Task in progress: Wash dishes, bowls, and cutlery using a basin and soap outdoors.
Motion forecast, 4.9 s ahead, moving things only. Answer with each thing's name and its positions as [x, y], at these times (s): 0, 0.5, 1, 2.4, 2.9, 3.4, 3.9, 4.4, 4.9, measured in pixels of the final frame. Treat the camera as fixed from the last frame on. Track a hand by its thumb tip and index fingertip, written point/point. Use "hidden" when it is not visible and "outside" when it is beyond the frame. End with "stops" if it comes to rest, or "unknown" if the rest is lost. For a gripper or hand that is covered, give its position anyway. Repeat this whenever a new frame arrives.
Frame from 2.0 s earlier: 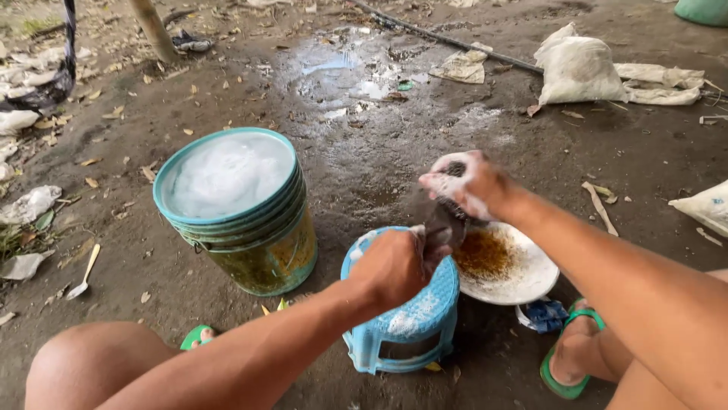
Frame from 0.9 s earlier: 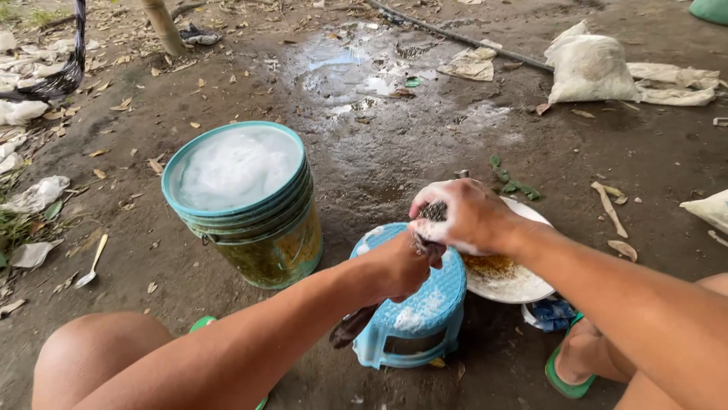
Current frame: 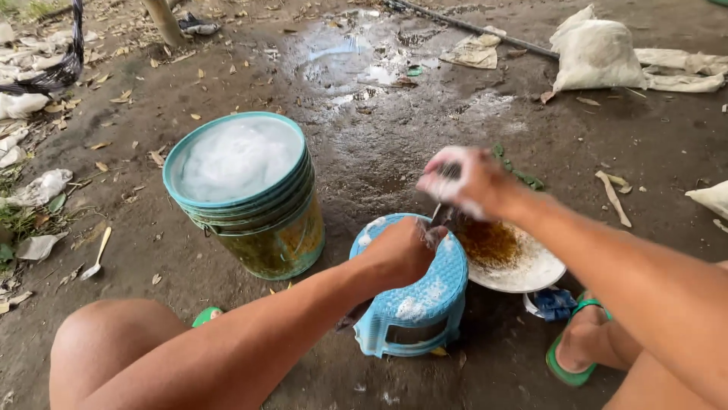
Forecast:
metal spatula: [436, 221] [422, 238] [435, 225] [445, 216] [431, 231] [436, 192] [427, 188] [419, 202] [424, 190]
steel wool scrubber: [452, 175] [434, 207] [449, 179] [473, 167] [446, 193] [466, 187] [463, 183] [442, 168] [452, 158]
left hand: [444, 234]/[428, 253] [443, 228]/[423, 257] [445, 231]/[431, 249] [457, 228]/[435, 255] [459, 232]/[444, 247] [440, 203]/[433, 231] [433, 186]/[438, 222] [432, 195]/[429, 221] [436, 190]/[424, 220]
right hand: [414, 189]/[424, 175] [417, 202]/[421, 191] [418, 178]/[426, 171] [439, 167]/[441, 168] [428, 190]/[435, 184] [447, 145]/[447, 152] [444, 138]/[444, 139] [435, 147]/[442, 142] [442, 148]/[443, 149]

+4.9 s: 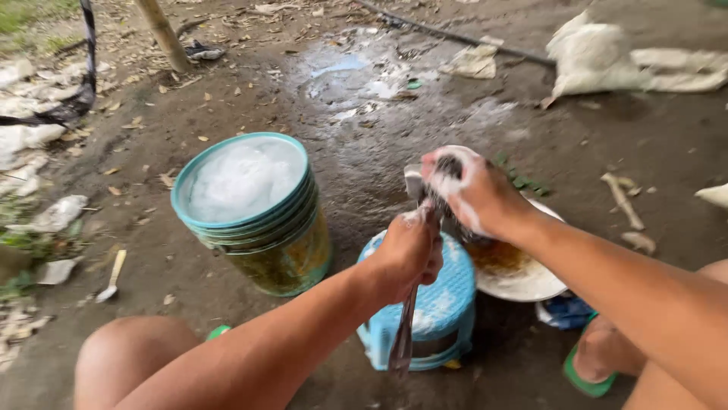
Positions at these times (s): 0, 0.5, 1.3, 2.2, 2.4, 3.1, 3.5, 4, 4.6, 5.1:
metal spatula: [423, 206] [431, 210] [428, 207] [445, 212] [375, 337] [449, 225] [451, 246] [455, 241] [458, 232] [456, 232]
steel wool scrubber: [448, 173] [464, 170] [459, 178] [466, 167] [434, 211] [454, 175] [445, 185] [456, 179] [466, 175] [485, 215]
left hand: [435, 205]/[425, 236] [438, 207]/[431, 240] [437, 208]/[428, 246] [455, 219]/[435, 257] [452, 235]/[437, 262] [456, 234]/[445, 251] [458, 248]/[445, 276] [459, 251]/[452, 263] [460, 245]/[448, 263] [457, 246]/[442, 277]
right hand: [437, 164]/[439, 165] [434, 166]/[441, 157] [444, 167]/[445, 170] [434, 178]/[431, 169] [416, 196]/[410, 182] [415, 190]/[419, 184] [414, 194]/[419, 193] [420, 195]/[423, 194] [429, 186]/[430, 187] [443, 166]/[440, 184]

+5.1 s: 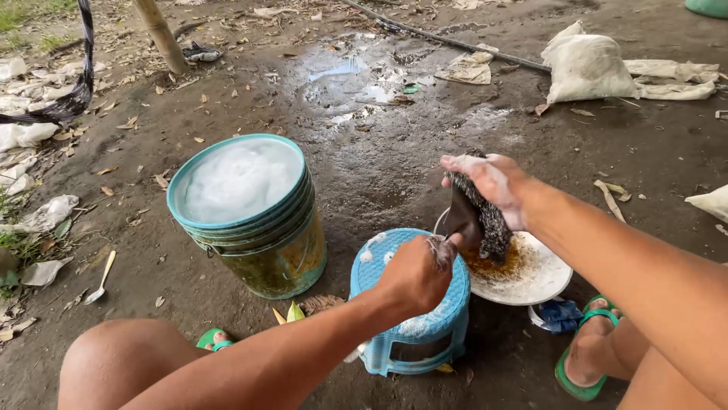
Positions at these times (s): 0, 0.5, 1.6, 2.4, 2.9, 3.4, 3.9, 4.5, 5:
metal spatula: [456, 227] [434, 197] [404, 280] [402, 280] [399, 279] [410, 276] [410, 271] stops
steel wool scrubber: [485, 211] [468, 198] [423, 245] [421, 271] [426, 270] [440, 264] [437, 269] [437, 273] [446, 273]
left hand: [457, 240]/[440, 271] [443, 206]/[439, 242] [371, 291]/[373, 292] [375, 293]/[379, 296] [376, 284]/[378, 287] [379, 284]/[384, 284] [386, 278]/[387, 281] stops
right hand: [445, 160]/[441, 179] [461, 141]/[463, 162] [418, 223]/[428, 215] [430, 285]/[417, 266] [432, 287]/[424, 270] [441, 282]/[432, 262] [446, 281]/[439, 266] [451, 289]/[435, 273] [449, 291]/[436, 274]

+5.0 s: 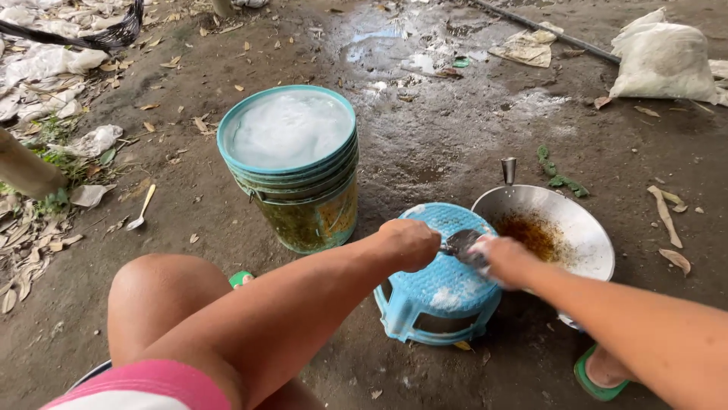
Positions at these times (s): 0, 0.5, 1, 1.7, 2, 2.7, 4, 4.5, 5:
steel wool scrubber: [479, 256] [480, 245] [471, 241] [471, 241] [466, 240] [461, 239] [485, 238] [485, 235] [479, 231]
left hand: [421, 252]/[423, 254] [421, 254]/[424, 253] [421, 254]/[426, 255] [428, 251]/[428, 254] [431, 252]/[430, 257] [435, 254]/[434, 258] [435, 261]/[436, 262] stops
right hand: [480, 274]/[469, 256] [489, 263]/[468, 249] [473, 250]/[461, 228] [467, 243]/[460, 225] [466, 239]/[461, 222] [466, 242]/[456, 227] [496, 256]/[471, 242] [501, 253]/[473, 236] [487, 246]/[466, 226]

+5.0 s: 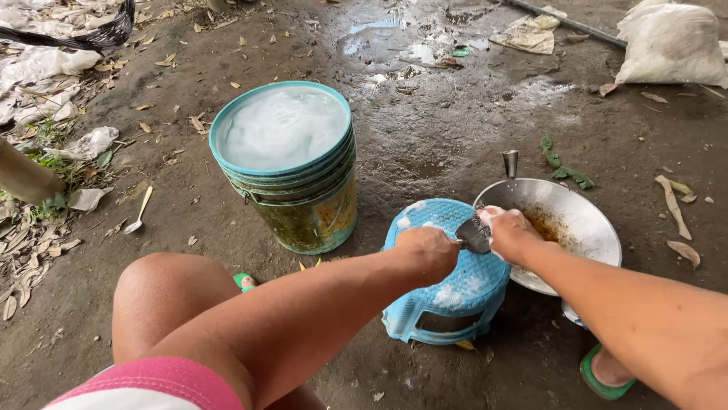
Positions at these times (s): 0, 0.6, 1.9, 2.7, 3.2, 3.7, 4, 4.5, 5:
metal spatula: [466, 238] [458, 247] [457, 253] [464, 153] [511, 138] [451, 145] [468, 159] [491, 187] [495, 188]
steel wool scrubber: [485, 225] [460, 233] [465, 244] [524, 168] [531, 135] [510, 162] [574, 109] [524, 145] [522, 148]
left hand: [442, 259]/[443, 260] [440, 262]/[441, 260] [439, 258]/[439, 257] [468, 202]/[459, 214] [549, 225]/[541, 234] [465, 117]/[477, 130] [477, 129]/[487, 144] [514, 194]/[507, 195] [525, 193]/[517, 190]
right hand: [493, 240]/[471, 220] [481, 240]/[458, 224] [465, 259]/[459, 235] [535, 149]/[518, 151] [509, 139]/[508, 143] [495, 186]/[500, 144] [525, 140]/[560, 84] [506, 158]/[502, 133] [516, 151]/[513, 132]

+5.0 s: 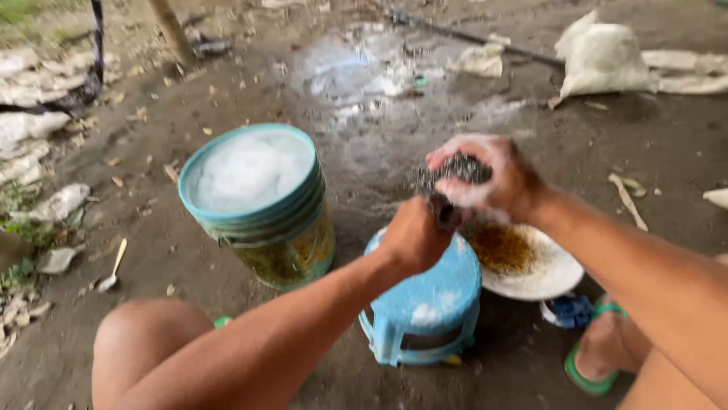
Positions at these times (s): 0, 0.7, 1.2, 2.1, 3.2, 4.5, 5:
metal spatula: [441, 210] [447, 212] [446, 197] [427, 175] [424, 184] hidden hidden
steel wool scrubber: [457, 172] [467, 154] [469, 140] [482, 166] [470, 158] [529, 145] [480, 254]
left hand: [468, 211]/[462, 209] [460, 220]/[458, 219] [459, 209]/[451, 218] [455, 180]/[456, 205] [414, 148]/[419, 153] [256, 153]/[254, 157] [402, 325]/[393, 301]
right hand: [452, 176]/[448, 159] [449, 173]/[444, 157] [448, 165]/[444, 140] [476, 159]/[468, 146] [450, 178]/[453, 149] [528, 128]/[532, 121] [467, 241]/[478, 238]

